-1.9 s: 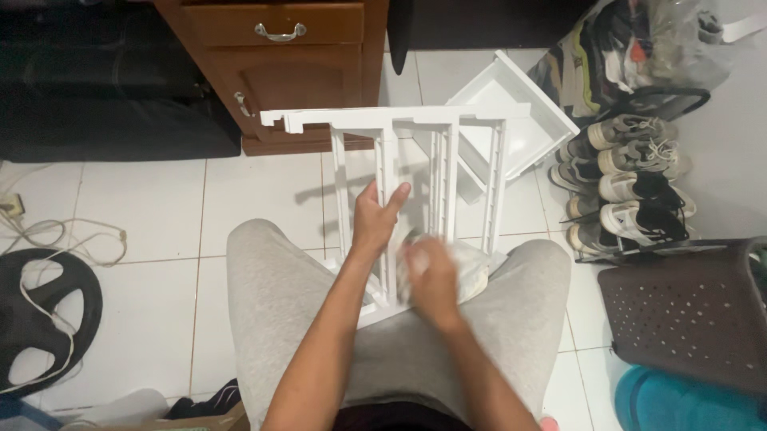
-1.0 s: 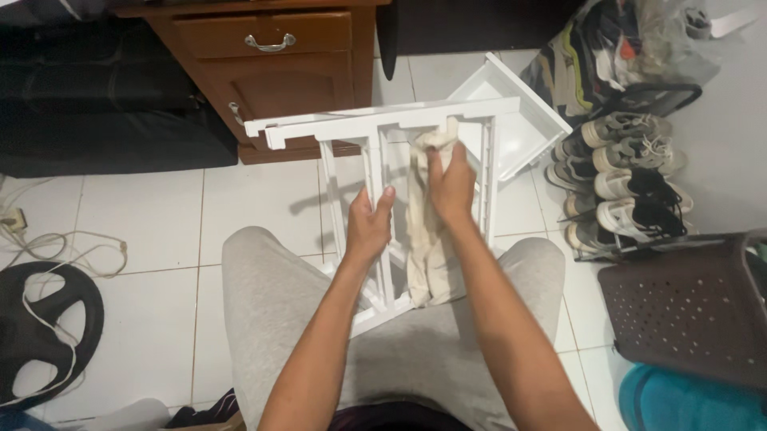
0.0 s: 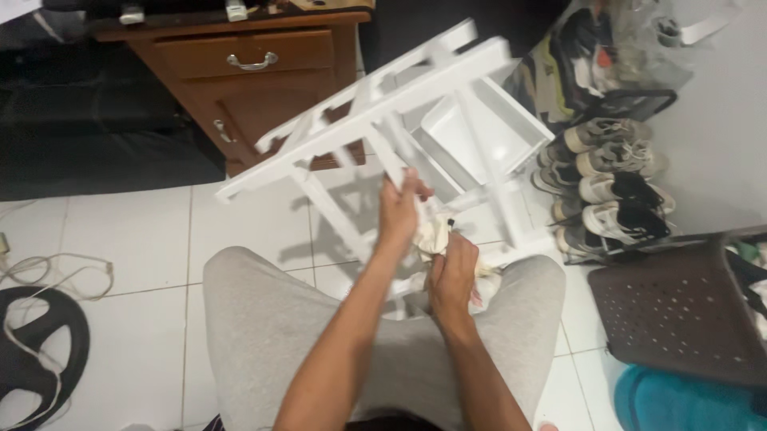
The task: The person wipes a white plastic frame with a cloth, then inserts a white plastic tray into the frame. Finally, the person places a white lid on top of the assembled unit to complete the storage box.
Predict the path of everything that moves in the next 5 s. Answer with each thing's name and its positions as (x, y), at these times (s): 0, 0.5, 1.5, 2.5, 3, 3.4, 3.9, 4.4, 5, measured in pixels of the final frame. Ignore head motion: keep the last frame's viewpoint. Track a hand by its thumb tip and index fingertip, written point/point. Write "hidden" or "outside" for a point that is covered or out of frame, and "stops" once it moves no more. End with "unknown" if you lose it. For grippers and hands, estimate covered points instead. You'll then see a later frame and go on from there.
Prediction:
white plastic drawer frame: (389, 162) (345, 194) (366, 181) (371, 202) (375, 206) (386, 195) (391, 217) (386, 216) (395, 216)
cream cleaning cloth: (449, 257) (458, 229) (449, 263) (494, 230) (482, 224) (470, 255) (449, 234) (440, 258) (450, 275)
left hand: (415, 174)/(419, 176) (364, 189)/(374, 210) (402, 170)/(404, 186) (412, 210)/(408, 207) (423, 213)/(412, 209) (437, 207)/(426, 195) (431, 251)/(427, 236) (363, 283)/(360, 279) (306, 274)/(303, 267)
right hand: (441, 255)/(446, 231) (484, 151)/(494, 129) (494, 234)/(491, 242) (551, 188)/(554, 184) (514, 176)/(523, 165) (517, 226)/(526, 226) (440, 237)/(451, 202) (441, 232)/(446, 212) (466, 237)/(472, 217)

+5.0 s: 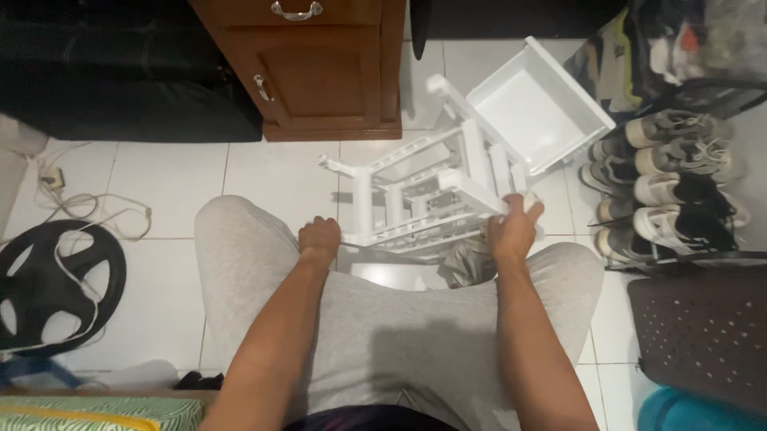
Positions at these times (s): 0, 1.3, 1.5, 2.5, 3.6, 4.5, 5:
white plastic drawer frame: (425, 192) (381, 153) stops
cream cleaning cloth: (473, 257) (439, 188) (459, 170) (557, 269) stops
white plastic tray: (537, 105) (537, 105) (537, 105) (537, 105) (582, 92) (433, 126) (486, 200)
left hand: (329, 239)/(327, 232) (411, 199)/(401, 182) (434, 172)/(436, 155) (528, 219)/(527, 203) (496, 156)/(497, 140) (344, 165)/(352, 118) (374, 181)/(373, 170)
right hand: (496, 220)/(506, 199) (471, 166)/(477, 150) (463, 198)/(480, 162) (526, 236)/(532, 232) (565, 167)/(565, 167) (518, 185)/(544, 168) (521, 236)/(522, 227)

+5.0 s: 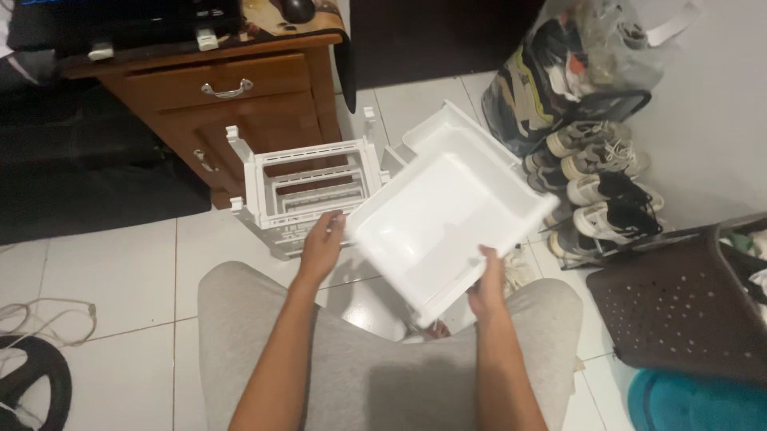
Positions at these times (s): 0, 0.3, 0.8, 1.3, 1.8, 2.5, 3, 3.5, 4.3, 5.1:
white plastic drawer frame: (312, 192) (353, 154) (377, 145) (411, 138) (423, 165) (407, 166) (395, 168) (387, 177) (388, 190) (376, 194)
white plastic tray: (449, 221) (490, 207) (476, 203) (500, 196) (478, 240) (449, 223) (450, 205) (446, 203) (438, 225) (424, 243)
left hand: (344, 222)/(340, 212) (374, 232)/(362, 205) (366, 216)/(358, 206) (392, 180)/(380, 178) (405, 178)/(392, 182) (378, 179)/(370, 184) (368, 181)/(362, 189) (362, 186)/(356, 194) (386, 190)/(375, 195) (408, 209)/(393, 208)
right hand: (484, 247)/(483, 240) (501, 239)/(520, 249) (481, 228)/(526, 235) (492, 226)/(551, 231) (468, 261)/(525, 264) (454, 237)/(494, 230) (447, 232)/(495, 211) (450, 231)/(493, 202) (434, 238)/(479, 225) (440, 252)/(453, 258)

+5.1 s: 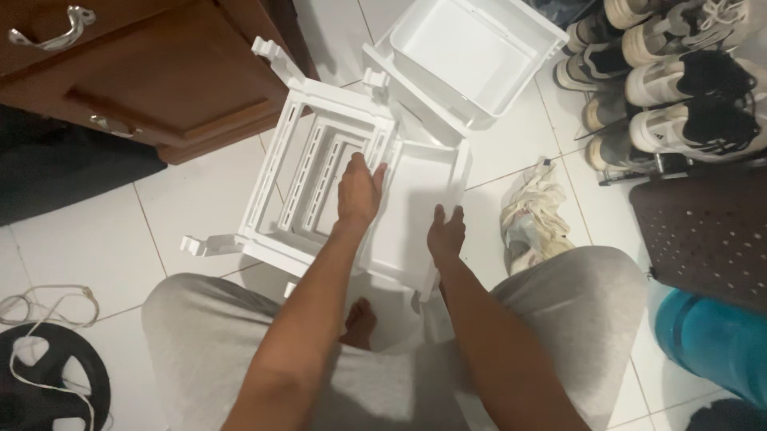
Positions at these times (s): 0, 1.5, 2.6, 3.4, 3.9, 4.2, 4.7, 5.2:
white plastic drawer frame: (318, 180) (338, 169) (280, 169) (280, 169) (280, 169) (280, 169) (275, 155) (290, 153)
white plastic tray: (413, 210) (367, 183) (306, 151) stops
white plastic tray: (473, 54) (473, 54) (482, 25) (469, 34) (459, 222) (406, 329) (424, 337) (419, 266)
left hand: (384, 166)/(364, 166) (294, 161)/(278, 161) (385, 199)/(371, 155) (329, 201)/(332, 163) (433, 200)/(400, 164) (367, 222)/(352, 184) (337, 217)/(317, 199) (322, 206)/(309, 196)
right hand: (440, 207)/(459, 207) (384, 200)/(398, 203) (463, 118)/(480, 102) (472, 121)/(483, 118) (420, 224)/(435, 215) (497, 246)/(528, 237) (493, 238)/(520, 223) (461, 212)/(515, 206)

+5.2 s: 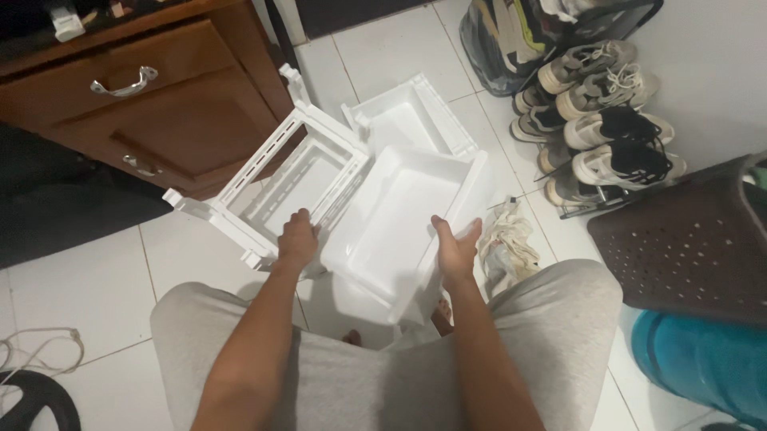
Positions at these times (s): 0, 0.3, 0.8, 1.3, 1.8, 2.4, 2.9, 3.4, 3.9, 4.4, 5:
white plastic drawer frame: (288, 186) (292, 174) (298, 184) (306, 185) (321, 185) (304, 189) (277, 205) (267, 207) stops
white plastic tray: (401, 233) (377, 238) (373, 221) (372, 216) (327, 185) (283, 197) stops
white plastic tray: (405, 122) (405, 122) (405, 122) (405, 122) (405, 122) (405, 122) (405, 122) (397, 97) (409, 119) (410, 200) (403, 223)
left hand: (317, 227)/(305, 218) (324, 211)/(314, 207) (329, 222)/(318, 204) (333, 229)/(326, 207) (349, 225)/(336, 208) (327, 242)/(310, 220) (338, 220)/(326, 198) (336, 215)/(319, 190) (340, 212)/(321, 188) stops
right hand: (435, 221)/(480, 221) (407, 236)/(432, 223) (400, 235)/(428, 231) (398, 239)/(421, 229) (378, 193)/(357, 205) (378, 211)/(378, 215) (400, 197)/(399, 200) (407, 189)/(413, 181) (404, 202)/(411, 192) (384, 253)/(392, 261) (417, 183)/(428, 182)

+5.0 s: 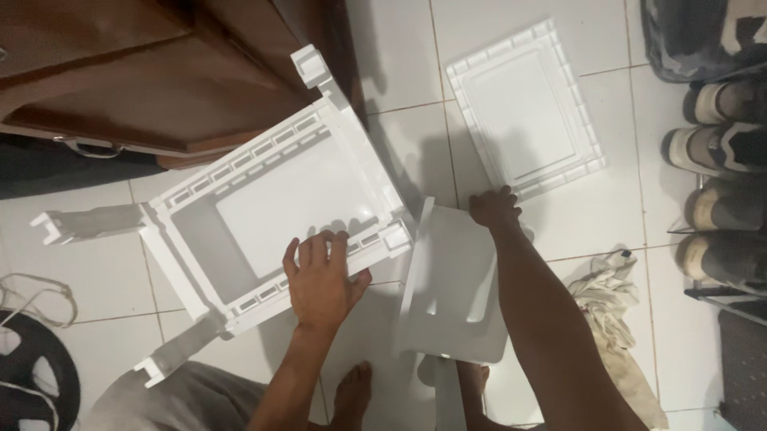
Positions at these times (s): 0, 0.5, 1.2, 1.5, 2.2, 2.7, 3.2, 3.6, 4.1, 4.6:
white plastic drawer frame: (276, 210) (279, 209) (260, 267) (170, 426) stops
white rectangular lid: (525, 110) (503, 108) (501, 258) outside outside (152, 415) outside outside outside (118, 402)
left hand: (364, 272)/(342, 236) (366, 268)/(344, 231) (353, 286)/(332, 251) (266, 363)/(282, 314) (125, 294)/(142, 271) (219, 337)/(237, 329) (113, 295)/(122, 262) (105, 286)/(128, 261) (114, 284)/(129, 261) (129, 286)/(150, 258)
right hand: (475, 198)/(490, 195) (478, 177)/(478, 162) (540, 286)/(578, 256) outside/(593, 417) (268, 378)/(291, 315) (309, 345)/(320, 300) (299, 354)/(313, 312) (279, 356)/(292, 319) (296, 343)/(306, 318) (315, 327)/(319, 310)

